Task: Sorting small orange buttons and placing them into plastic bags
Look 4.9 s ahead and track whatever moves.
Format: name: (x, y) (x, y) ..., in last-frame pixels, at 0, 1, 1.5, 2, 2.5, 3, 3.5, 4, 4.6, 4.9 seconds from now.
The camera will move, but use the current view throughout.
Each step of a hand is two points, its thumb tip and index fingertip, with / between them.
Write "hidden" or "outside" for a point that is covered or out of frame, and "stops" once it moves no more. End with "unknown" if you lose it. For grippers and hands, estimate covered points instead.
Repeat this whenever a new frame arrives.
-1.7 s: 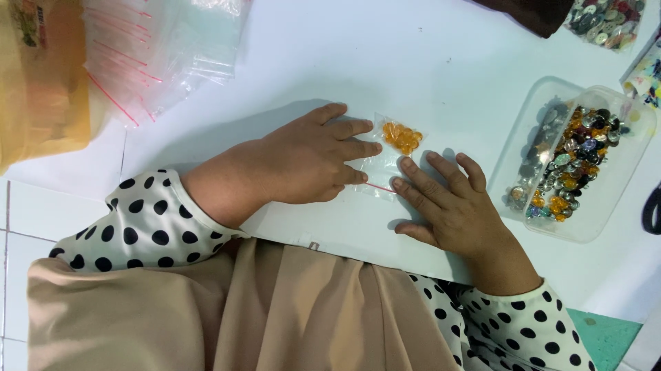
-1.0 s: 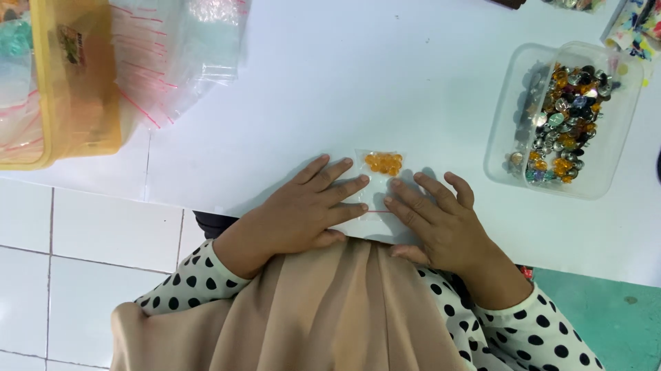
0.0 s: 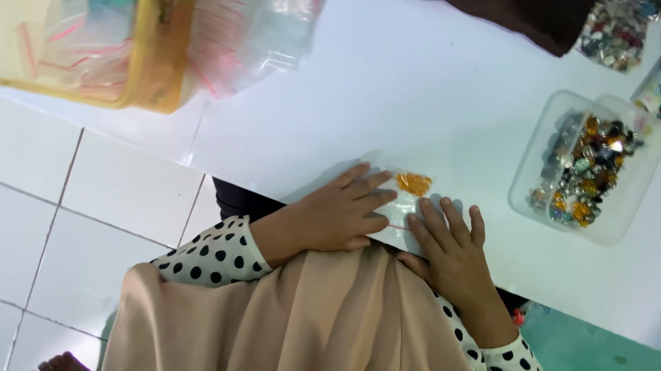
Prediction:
small zip bag of orange buttons: (406, 204) (299, 155) outside outside outside hidden hidden hidden hidden hidden
left hand: (368, 242)/(385, 222) (218, 217)/(210, 200) outside/(26, 8) (216, 170)/(222, 150) (484, 242)/(501, 236) (507, 236)/(548, 231) (501, 236)/(543, 232) (625, 166)/(627, 166) (596, 185)/(569, 173) (602, 170)/(585, 166)
right hand: (396, 253)/(408, 214) (318, 174)/(323, 185) outside (218, 147)/(199, 87) (452, 197)/(458, 171) (647, 175)/(650, 154) (612, 198)/(581, 177) outside/(650, 171) (614, 179)/(618, 180) (609, 196)/(605, 194)

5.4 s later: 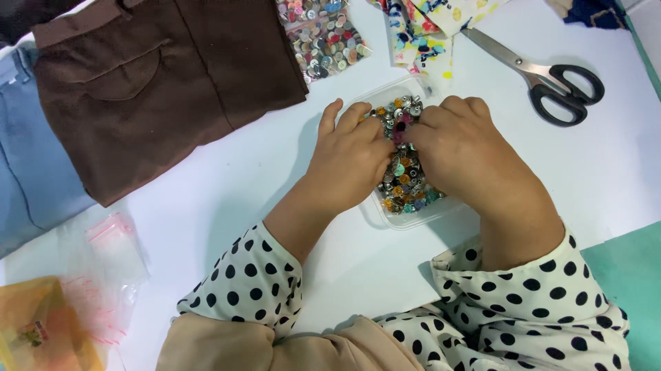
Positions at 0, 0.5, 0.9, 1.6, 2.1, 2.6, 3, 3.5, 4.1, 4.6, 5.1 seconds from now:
small orange button: hidden hidden hidden hidden hidden hidden hidden (253, 235) (276, 243) (279, 240) hidden
left hand: (384, 155)/(384, 152) (382, 153)/(380, 153) (301, 221)/(301, 223) (290, 246)/(281, 235) (312, 231)/(307, 228) (398, 166)/(387, 173) (403, 162)/(393, 172) (250, 232)/(252, 231) (280, 245)/(278, 233) stops
right hand: (419, 143)/(420, 145) (436, 155)/(422, 152) (345, 185)/(337, 186) (290, 248)/(285, 244) (424, 161)/(401, 153) (422, 148)/(420, 152) (416, 136)/(422, 135) (312, 245)/(294, 242) (307, 250)/(295, 236) (381, 179)/(380, 171) (378, 174)/(380, 169)

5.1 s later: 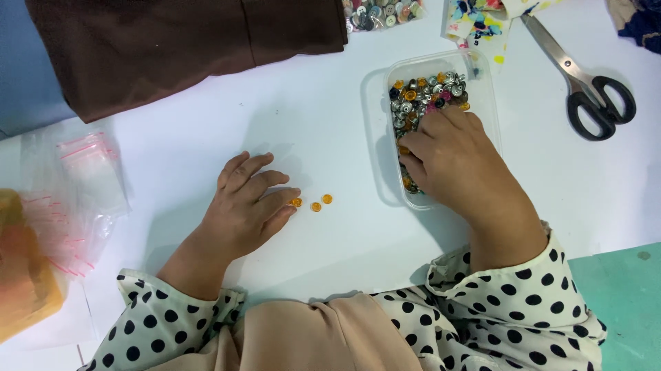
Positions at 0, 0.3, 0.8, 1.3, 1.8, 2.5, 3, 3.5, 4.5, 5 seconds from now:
small orange button: hidden hidden hidden hidden (375, 168) (287, 194) (302, 199) (306, 198) stops
left hand: (294, 201)/(292, 195) (295, 202)/(295, 195) (423, 162)/(409, 174) (410, 158)/(405, 168) (369, 170)/(376, 166) (281, 193)/(284, 193) (302, 199)/(295, 194) (303, 201)/(297, 188) (304, 204)/(306, 195) (305, 205)/(305, 194)
right hand: (405, 151)/(408, 147) (435, 128)/(438, 128) (468, 126)/(462, 133) (490, 111)/(465, 101) (443, 137)/(445, 128) (325, 216)/(315, 216) (324, 212)/(325, 208) (320, 219)/(320, 208) (457, 160)/(448, 155) (448, 177)/(446, 184)

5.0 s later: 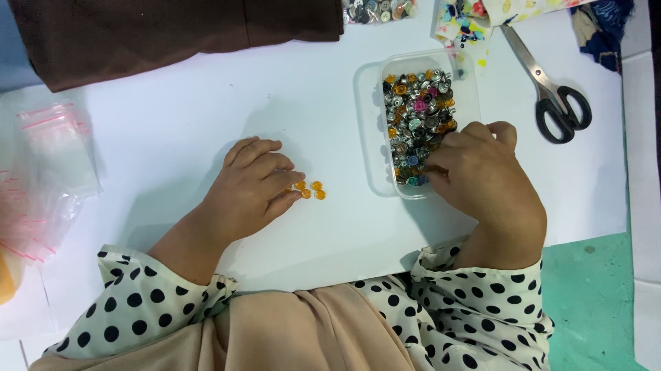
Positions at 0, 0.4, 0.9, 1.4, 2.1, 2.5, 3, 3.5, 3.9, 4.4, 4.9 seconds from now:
small orange button: hidden hidden hidden hidden (287, 169) (263, 177) hidden hidden hidden hidden hidden
small orange button: hidden hidden hidden hidden (369, 159) (271, 168) hidden hidden hidden hidden hidden
left hand: (299, 190)/(300, 178) (320, 195)/(326, 185) (415, 161)/(421, 176) (424, 156)/(426, 167) (277, 171)/(282, 169) (256, 172)/(257, 169) (265, 195)/(268, 182) (267, 199)/(265, 174) (276, 183)/(278, 177) (273, 196)/(275, 175) (271, 190)/(271, 174)
right hand: (435, 168)/(433, 176) (450, 154)/(443, 162) (454, 162)/(466, 172) (460, 155)/(465, 169) (371, 155)/(376, 157) (273, 168)/(275, 163) (296, 169)/(291, 165) (296, 182)/(294, 171) (312, 191)/(309, 182) (308, 191)/(300, 173) (301, 186)/(296, 180)

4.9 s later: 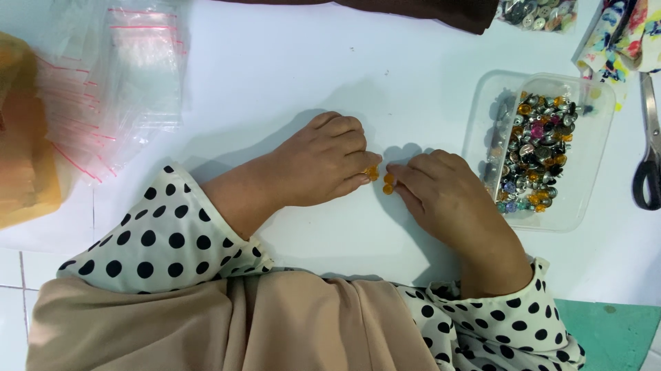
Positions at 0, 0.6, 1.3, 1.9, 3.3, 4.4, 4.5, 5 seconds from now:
left hand: (367, 178)/(367, 161) (360, 171)/(370, 173) (367, 182)/(374, 173) (407, 208)/(420, 190) (515, 199)/(520, 192) (557, 175)/(568, 176) (550, 175)/(562, 177) (414, 182)/(459, 199)
right hand: (397, 183)/(393, 175) (395, 185)/(392, 174) (483, 170)/(486, 159) (578, 161)/(559, 145) (525, 196)/(517, 196) (606, 178)/(603, 166) (575, 184)/(572, 154) (596, 187)/(575, 175)

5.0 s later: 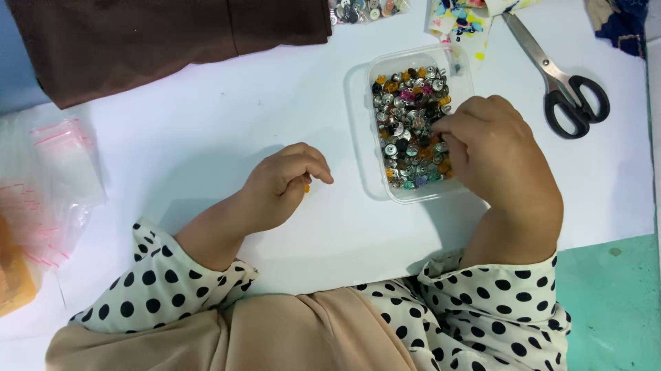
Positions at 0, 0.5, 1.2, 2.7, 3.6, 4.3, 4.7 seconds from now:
left hand: (288, 180)/(326, 183) (269, 169)/(292, 163) (251, 173)/(255, 176) (266, 194)/(265, 177) (257, 194)/(263, 189) (231, 171)/(234, 173) (241, 182)/(238, 178)
right hand: (458, 131)/(434, 127) (440, 152)/(433, 144) (266, 171)/(255, 170) (295, 198)/(286, 173) (293, 194)/(285, 175) (288, 194)/(275, 168) (282, 196)/(268, 173)

